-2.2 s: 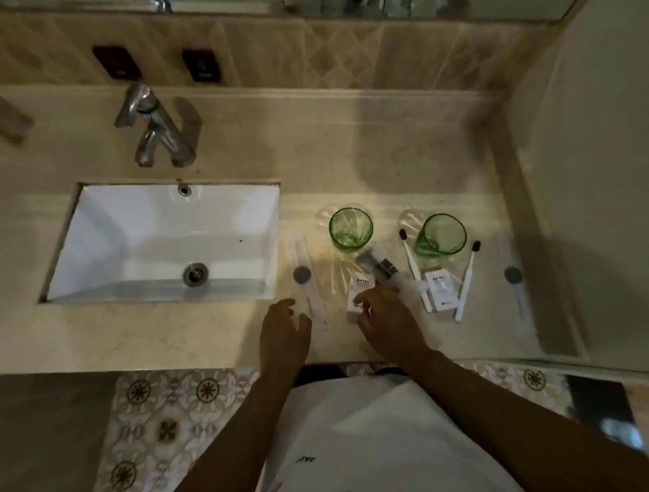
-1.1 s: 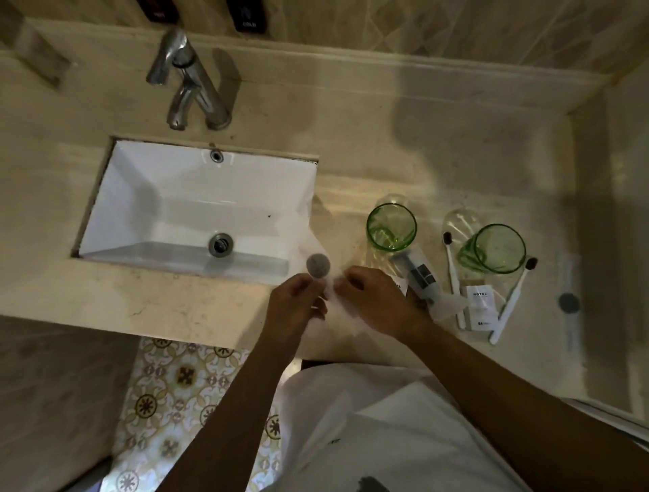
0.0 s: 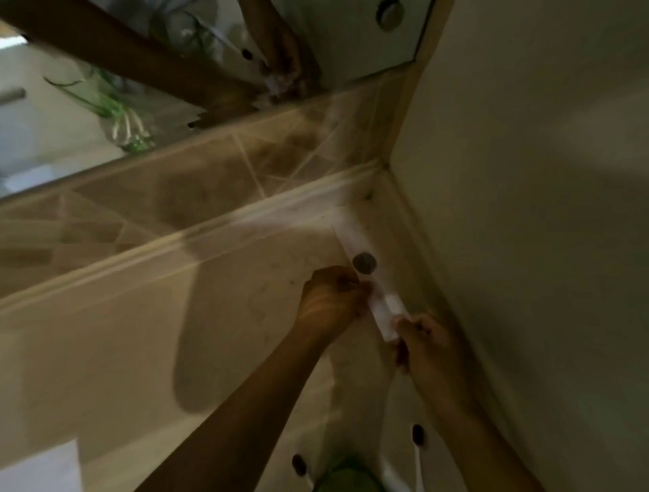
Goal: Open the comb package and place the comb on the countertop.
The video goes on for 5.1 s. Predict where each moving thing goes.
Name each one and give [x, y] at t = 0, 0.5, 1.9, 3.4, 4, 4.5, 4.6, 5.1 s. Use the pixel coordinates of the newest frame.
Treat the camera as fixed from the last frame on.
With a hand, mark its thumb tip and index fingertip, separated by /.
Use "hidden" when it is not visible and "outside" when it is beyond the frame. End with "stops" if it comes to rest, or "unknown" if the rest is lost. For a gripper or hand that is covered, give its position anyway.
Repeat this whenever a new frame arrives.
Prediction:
comb in translucent packet: [369, 272] [374, 260] [387, 255] stops
comb in translucent packet: [490, 460] [490, 460] [490, 460] [440, 488] [356, 388] [346, 285] [348, 282] [346, 271]
left hand: [368, 280]/[365, 283] [358, 276]/[357, 249] outside outside [352, 407]/[364, 413] [347, 295]/[349, 306] [347, 287]/[348, 297] [342, 306]/[344, 271]
right hand: [395, 316]/[391, 334] [374, 339]/[378, 310] outside outside outside [382, 338]/[383, 371] [382, 332]/[378, 362] [367, 351]/[371, 324]

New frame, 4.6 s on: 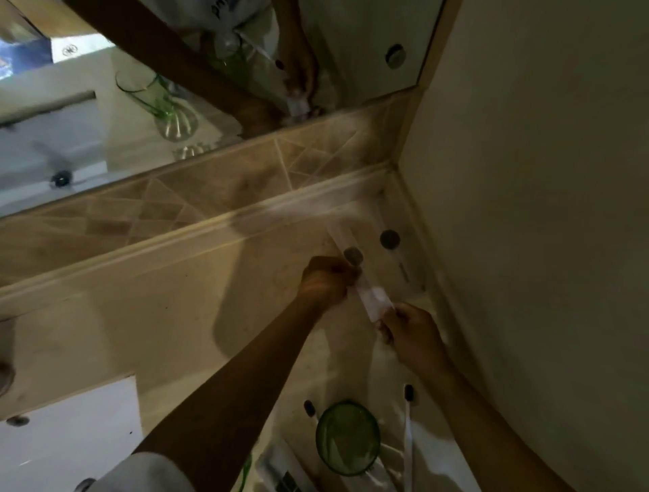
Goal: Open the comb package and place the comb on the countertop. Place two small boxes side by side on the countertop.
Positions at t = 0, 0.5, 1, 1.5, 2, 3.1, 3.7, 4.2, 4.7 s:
small white hotel box: outside outside outside outside hidden outside outside [268, 456] [313, 284]
left hand: [355, 267]/[356, 276] [351, 283]/[354, 254] [357, 280]/[361, 248] [315, 344]/[315, 336] outside outside outside [243, 477]/[239, 468] [297, 305]/[303, 291]
right hand: [382, 305]/[378, 329] [369, 319]/[374, 299] [366, 314]/[369, 289] [397, 378]/[391, 362] outside/[364, 490] outside outside [281, 491]/[279, 443] [326, 293]/[326, 275]

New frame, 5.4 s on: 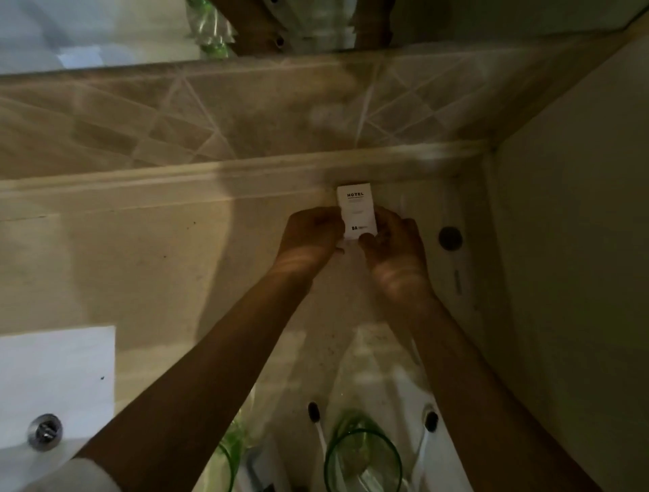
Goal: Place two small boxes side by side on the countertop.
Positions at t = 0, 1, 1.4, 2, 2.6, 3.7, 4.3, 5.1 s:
small white hotel box: outside outside outside outside [294, 439] [320, 246] [324, 214] [320, 214]
left hand: [340, 226]/[349, 214] [295, 450]/[307, 471] outside outside [275, 481]/[262, 449] [307, 287]/[306, 253] [311, 245]/[315, 216] [315, 252]/[313, 203]
right hand: [366, 231]/[375, 207] [446, 431]/[434, 427] outside outside [324, 483]/[324, 452] [361, 259]/[363, 225] [357, 237]/[356, 209] [356, 249]/[366, 201]

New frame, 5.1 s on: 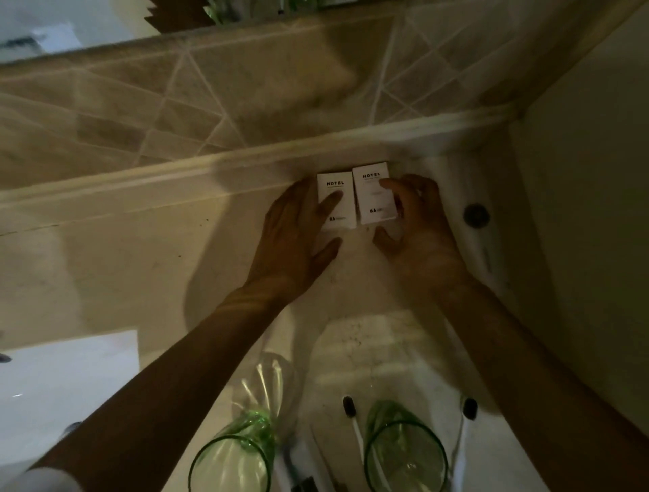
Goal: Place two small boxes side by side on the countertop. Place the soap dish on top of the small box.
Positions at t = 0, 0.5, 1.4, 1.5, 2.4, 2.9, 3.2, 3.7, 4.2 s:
brown soap box: outside outside outside outside [383, 425] [356, 202] [358, 190] stops
left hand: [334, 241]/[328, 189] [174, 396]/[171, 377] outside outside [348, 463]/[336, 413] [338, 223]/[315, 191] [343, 220]/[317, 185] [349, 227]/[318, 186] [354, 235]/[312, 175]
right hand: [377, 235]/[385, 182] [502, 416]/[504, 404] outside outside [428, 429]/[437, 408] [371, 231]/[379, 189] [374, 223]/[379, 181] [368, 222]/[384, 171] [368, 226]/[395, 161]

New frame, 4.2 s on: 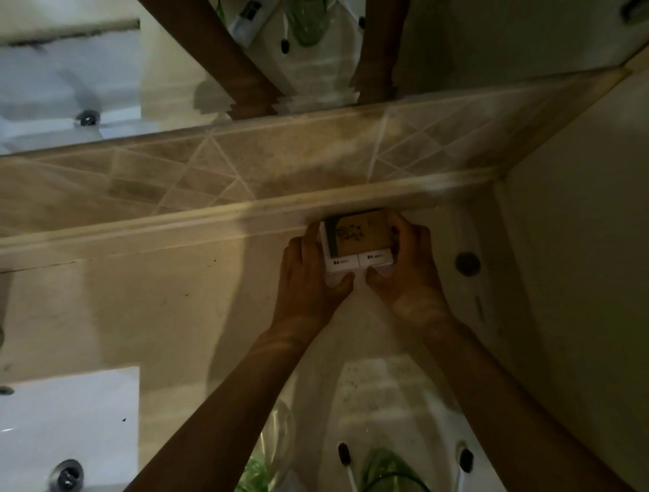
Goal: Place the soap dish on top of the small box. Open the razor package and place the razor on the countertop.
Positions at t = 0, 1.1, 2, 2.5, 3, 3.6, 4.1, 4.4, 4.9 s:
razor in translucent packet: hidden outside outside outside [267, 445] [288, 296] [280, 300] [286, 286] [286, 275]
left hand: [352, 279]/[314, 222] outside outside outside [231, 416]/[234, 401] [280, 303]/[263, 286] [255, 342]/[266, 316] [275, 337]/[276, 297] [280, 320]/[275, 276]
right hand: [365, 270]/[391, 212] outside outside outside [241, 439]/[246, 435] [289, 299]/[301, 272] [278, 339]/[285, 297] [286, 328]/[295, 280] [288, 315]/[297, 269]

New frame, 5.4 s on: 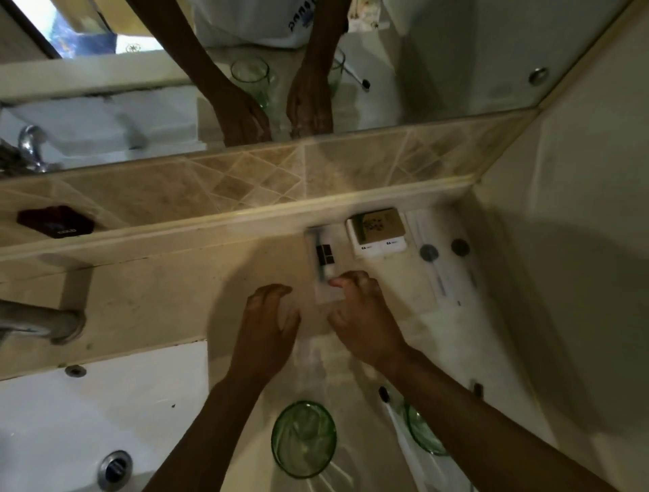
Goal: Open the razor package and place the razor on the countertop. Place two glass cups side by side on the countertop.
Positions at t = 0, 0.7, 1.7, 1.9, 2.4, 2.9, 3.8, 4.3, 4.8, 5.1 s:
green glass cup: [303, 438] [304, 439] [286, 322] [279, 290] [264, 263] [263, 256] [263, 239] stops
left hand: [292, 313]/[288, 294] [278, 472]/[279, 447] [258, 347]/[266, 330] [246, 311]/[257, 294] [235, 279]/[245, 263] [225, 289]/[240, 273] [228, 267]/[239, 252] [250, 309]/[263, 301] [371, 433]/[383, 430] [400, 443]/[405, 419]
right hand: [332, 314]/[330, 283] [313, 462]/[322, 414] [294, 357]/[304, 311] [287, 327]/[294, 283] [272, 295]/[282, 253] [282, 295]/[286, 257] [279, 271]/[285, 243] [309, 297]/[316, 266] [509, 413]/[506, 392] [482, 440]/[479, 403]

